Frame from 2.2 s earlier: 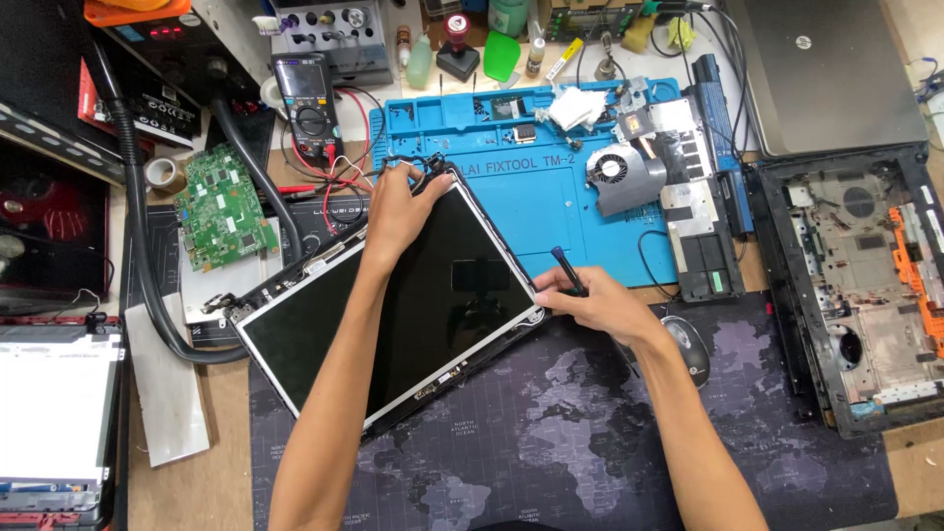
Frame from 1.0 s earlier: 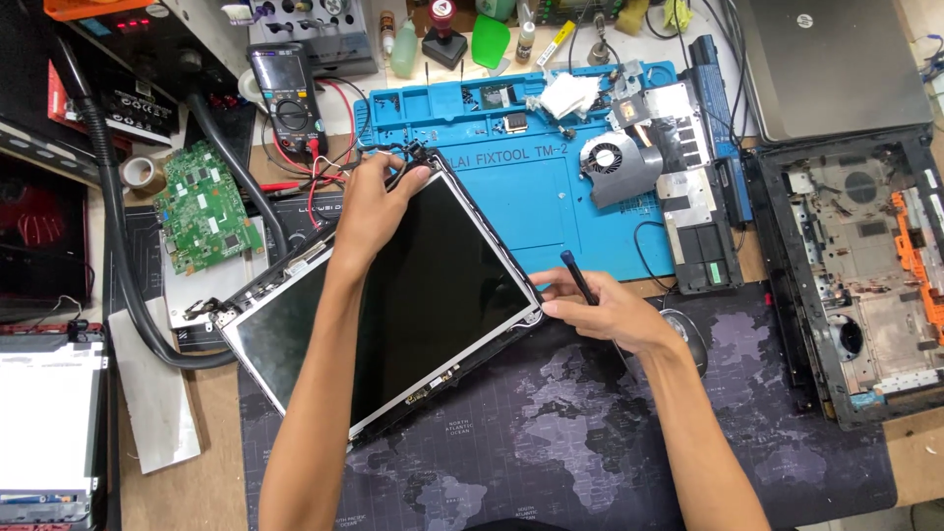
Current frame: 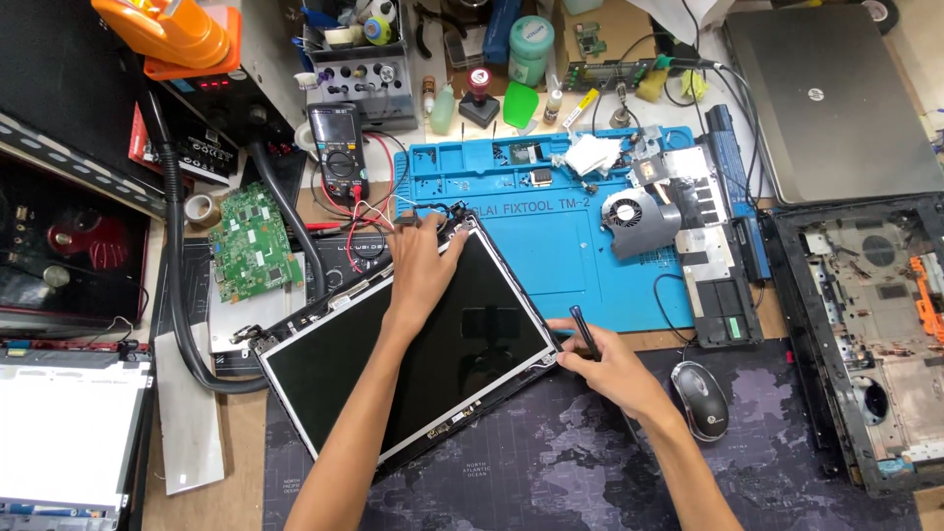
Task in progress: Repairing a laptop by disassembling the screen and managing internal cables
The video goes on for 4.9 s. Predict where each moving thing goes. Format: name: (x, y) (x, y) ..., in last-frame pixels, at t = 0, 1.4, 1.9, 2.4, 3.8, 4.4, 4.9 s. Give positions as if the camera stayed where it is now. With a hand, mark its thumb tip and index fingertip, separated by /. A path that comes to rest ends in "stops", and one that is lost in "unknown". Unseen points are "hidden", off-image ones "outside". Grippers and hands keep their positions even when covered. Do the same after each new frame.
black and white antenna cable: (428, 208) (441, 209) (441, 209) (453, 209) (460, 203) (472, 205) (441, 198)
left hand: (466, 236)/(447, 225) (549, 377)/(553, 340) (540, 349)/(546, 319) (468, 215)/(460, 191) (468, 194)/(468, 196) (477, 194)/(476, 196) (417, 173)/(421, 176)

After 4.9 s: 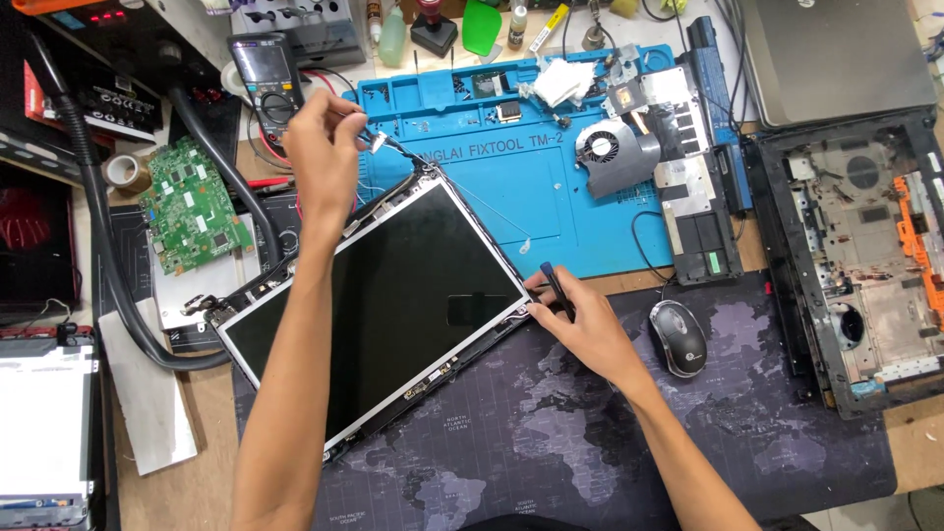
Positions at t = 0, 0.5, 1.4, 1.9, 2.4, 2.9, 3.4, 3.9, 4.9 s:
black-handled screwdriver: (571, 311) (570, 320) (580, 311) (579, 310) (575, 310) (556, 272) (547, 225) (545, 228) (541, 235)
black and white antenna cable: (389, 143) (385, 144) (406, 153) (411, 152) (404, 157) (384, 152) stops
left hand: (359, 114)/(363, 118) (338, 115)/(340, 120) (404, 133)/(405, 136) (416, 144)/(416, 145) (404, 156)/(402, 153) (391, 180)/(391, 161) (466, 297)/(450, 259) (463, 302)/(450, 260) (461, 304)/(449, 262)
right hand: (530, 304)/(527, 289) (529, 303)/(525, 292) (541, 304)/(539, 278) (544, 305)/(539, 278) (541, 300)/(536, 284) (526, 266)/(529, 271) (534, 199)/(546, 161) (320, 48)/(306, 7) (487, 72)/(495, 74)

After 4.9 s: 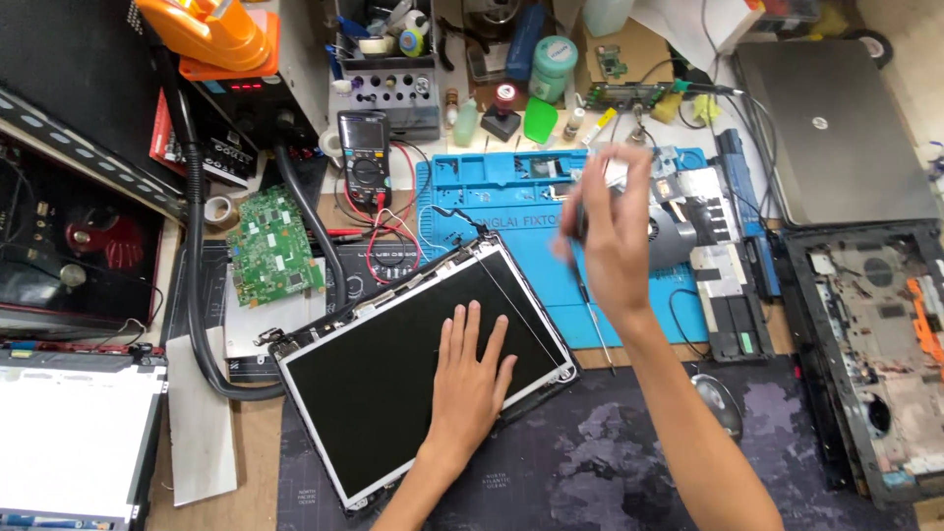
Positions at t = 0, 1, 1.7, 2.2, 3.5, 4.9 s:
metal tweezers: (580, 218) (592, 435) (570, 426) (573, 428) (633, 397) (635, 371)
left hand: (511, 358)/(505, 317) (554, 381)/(560, 354) (552, 382)/(560, 354) (552, 381)/(562, 353) (562, 392)/(571, 376) (565, 389)/(573, 373)
right hand: (590, 167)/(591, 167) (587, 407)/(567, 409) (567, 402)/(557, 398) (568, 404)/(562, 400) (631, 381)/(643, 336) (610, 371)/(618, 367)

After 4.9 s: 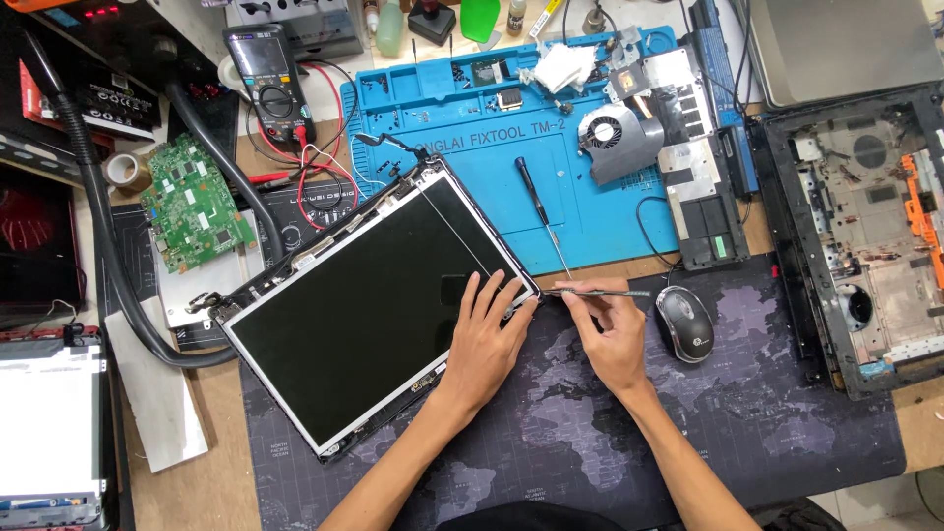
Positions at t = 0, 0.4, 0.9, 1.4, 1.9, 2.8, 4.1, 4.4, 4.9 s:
metal tweezers: (596, 292) (595, 284) (598, 281) (599, 279) (598, 278) (596, 283) (572, 199) (510, 118) (387, 37)
left hand: (526, 318)/(533, 301) (526, 319)/(533, 303) (527, 320)/(536, 303) (530, 319)/(538, 303) (527, 320)/(539, 304) (525, 324)/(533, 309) (324, 170)/(329, 139) (282, 160)/(286, 133) (248, 155)/(254, 131)
right hand: (570, 295)/(577, 289) (574, 291)/(583, 283) (572, 288)/(580, 278) (576, 285)/(585, 273) (573, 286)/(581, 274) (571, 293)/(577, 284) (566, 194)/(566, 180) (517, 110)/(523, 85) (386, 27)/(384, 12)

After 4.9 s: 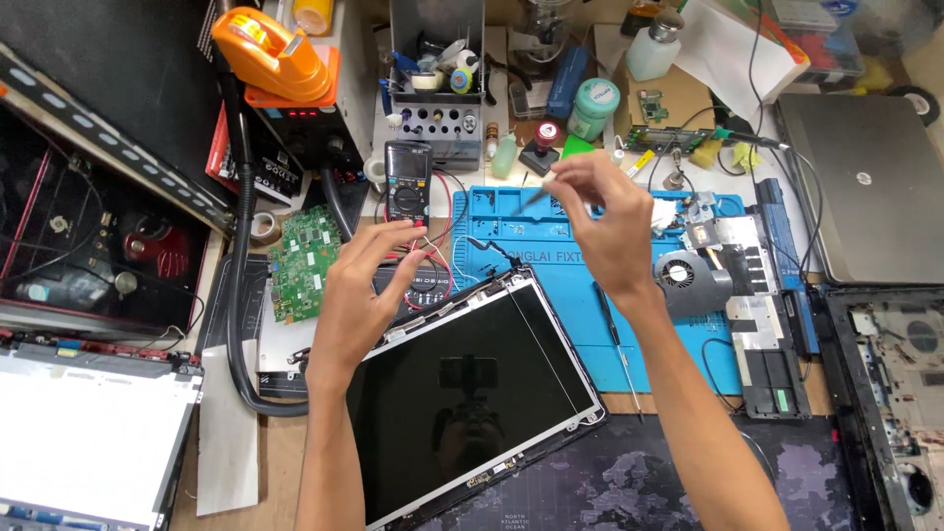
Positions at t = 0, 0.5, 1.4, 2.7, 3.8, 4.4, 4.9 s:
metal tweezers: (547, 187) (442, 132) hidden hidden hidden hidden hidden
left hand: (420, 253)/(428, 236) (398, 249)/(406, 233) (387, 248)/(393, 228) (494, 283)/(498, 265) (489, 271)/(501, 252) (510, 287)/(525, 271) (521, 301)/(521, 287)
right hand: (548, 180)/(551, 171) (448, 124)/(445, 123) (437, 133)/(437, 131) (559, 375)/(555, 361) (585, 368)/(580, 358) stops

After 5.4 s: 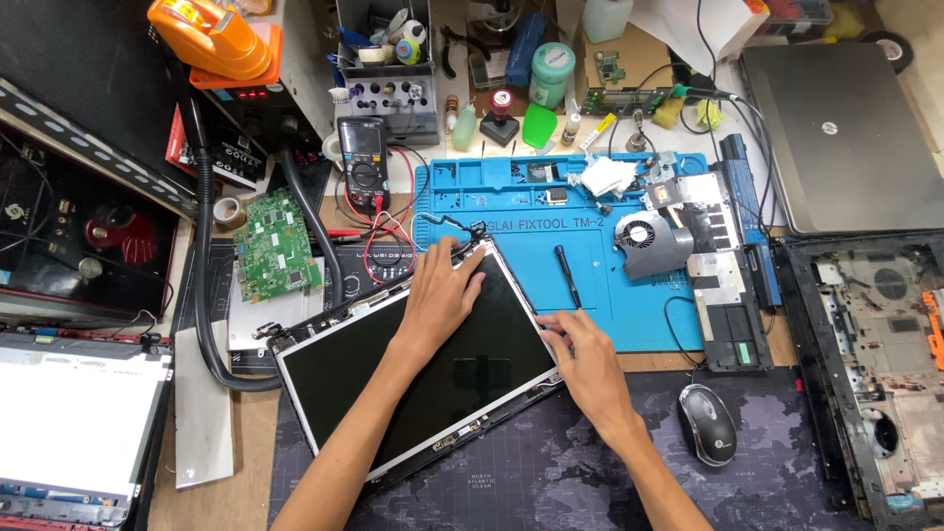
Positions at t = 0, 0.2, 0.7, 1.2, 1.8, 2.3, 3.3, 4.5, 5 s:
laptop screen assembly: (420, 364) (419, 364) (420, 366) (422, 365) (419, 368) (412, 370) (402, 371) stops
left hand: (482, 276)/(481, 253) (482, 280)/(479, 254) (479, 276)/(477, 255) (461, 270)/(460, 257) (455, 268)/(450, 245) (444, 272)/(443, 245) (469, 242)/(457, 241) (453, 232)/(446, 220) (448, 226)/(442, 219)
right hand: (543, 335)/(535, 321) (544, 335)/(537, 319) (537, 323)/(538, 308) (528, 329)/(535, 310) (524, 317)/(533, 302) (518, 318)/(522, 304) (510, 319)/(511, 306) stops

